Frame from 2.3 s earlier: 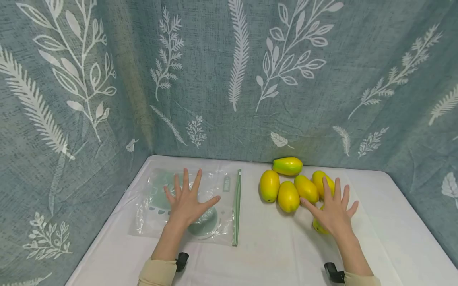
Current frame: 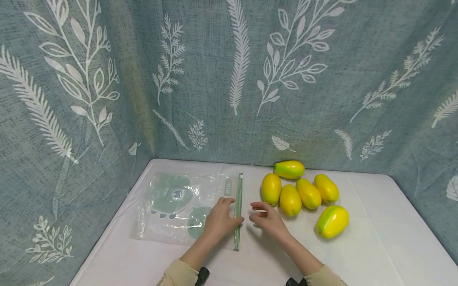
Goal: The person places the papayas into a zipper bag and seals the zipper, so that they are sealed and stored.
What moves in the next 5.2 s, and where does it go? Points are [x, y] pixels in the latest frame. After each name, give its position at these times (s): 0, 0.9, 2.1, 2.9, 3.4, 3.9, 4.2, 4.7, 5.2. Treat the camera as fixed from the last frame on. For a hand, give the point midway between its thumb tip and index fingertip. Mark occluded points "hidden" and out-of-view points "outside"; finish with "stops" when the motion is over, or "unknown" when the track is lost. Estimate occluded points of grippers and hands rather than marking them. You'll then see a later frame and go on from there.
left hand: [230, 207] [223, 209] [215, 201] [209, 198] [215, 197] stops
right hand: [241, 208] [237, 210] [232, 214] [236, 215] [240, 211] [260, 205] [279, 201] [307, 202] [323, 206]

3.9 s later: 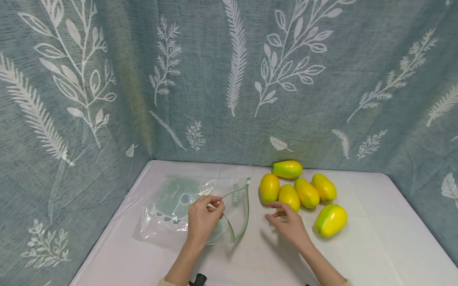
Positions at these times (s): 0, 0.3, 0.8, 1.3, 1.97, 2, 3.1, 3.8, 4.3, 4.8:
yellow papaya with green streak: [331, 221] [331, 221] [331, 221] [331, 225] [331, 222] [331, 222] [329, 217] [303, 210] [279, 206] [257, 205]
right hand: [257, 207] [277, 203] [304, 204] [321, 209] [320, 217] [321, 217] [320, 213] [294, 203] [270, 201] [248, 199]

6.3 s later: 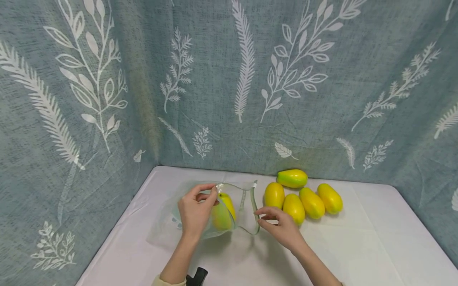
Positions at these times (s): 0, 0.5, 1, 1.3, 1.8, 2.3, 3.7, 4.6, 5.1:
yellow papaya with green streak: [223, 211] [221, 208] [227, 203] [237, 198] stops
yellow papaya: [330, 199] [330, 199] [330, 199] [330, 199] [330, 199] [330, 199] [329, 191] [331, 187] [319, 183]
left hand: [208, 186] [209, 187] [211, 189] [212, 189] [214, 192] [215, 194] [220, 195] stops
right hand: [246, 213] [245, 207] [247, 202] [256, 204] [282, 203] [312, 195] [322, 193] [324, 188] [313, 183]

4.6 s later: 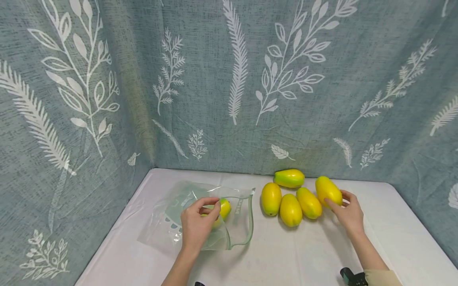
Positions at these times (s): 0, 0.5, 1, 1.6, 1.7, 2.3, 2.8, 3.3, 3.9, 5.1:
yellow papaya: [329, 192] [316, 188] [297, 195] [276, 204] [272, 205] [253, 215] [220, 226] stops
left hand: [212, 200] [212, 200] [212, 200] [211, 198] [211, 198] [211, 195] [210, 190] [208, 190] [209, 192] [211, 196]
right hand: [322, 193] [310, 188] [291, 192] [272, 203] [269, 204] [249, 211] [236, 210] [260, 206] [287, 197] [304, 199]

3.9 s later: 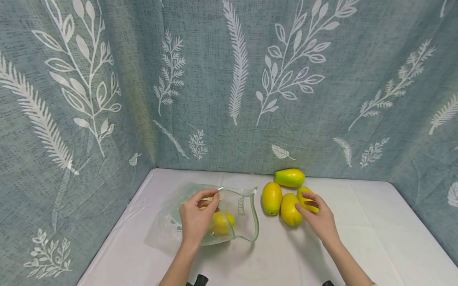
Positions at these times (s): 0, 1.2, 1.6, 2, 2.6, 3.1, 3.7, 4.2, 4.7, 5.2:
yellow papaya: [308, 202] [308, 202] [310, 202] [309, 202] [310, 202] [313, 200] [299, 199] [285, 204] [269, 210] [243, 215]
right hand: [287, 196] [304, 198] [303, 200] [301, 201] [302, 202] [305, 200] [293, 198] [278, 203] [263, 209] [243, 212]

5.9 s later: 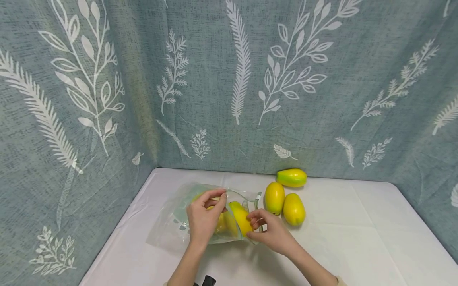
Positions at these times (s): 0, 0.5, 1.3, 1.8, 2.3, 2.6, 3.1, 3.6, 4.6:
yellow papaya: [294, 210] [294, 210] [294, 210] [294, 210] [294, 209] [294, 208] [296, 208] [295, 207] [275, 214]
right hand: [237, 222] [235, 219] [280, 202] [287, 205] [285, 206] [284, 206] [288, 206] [287, 204] [269, 210]

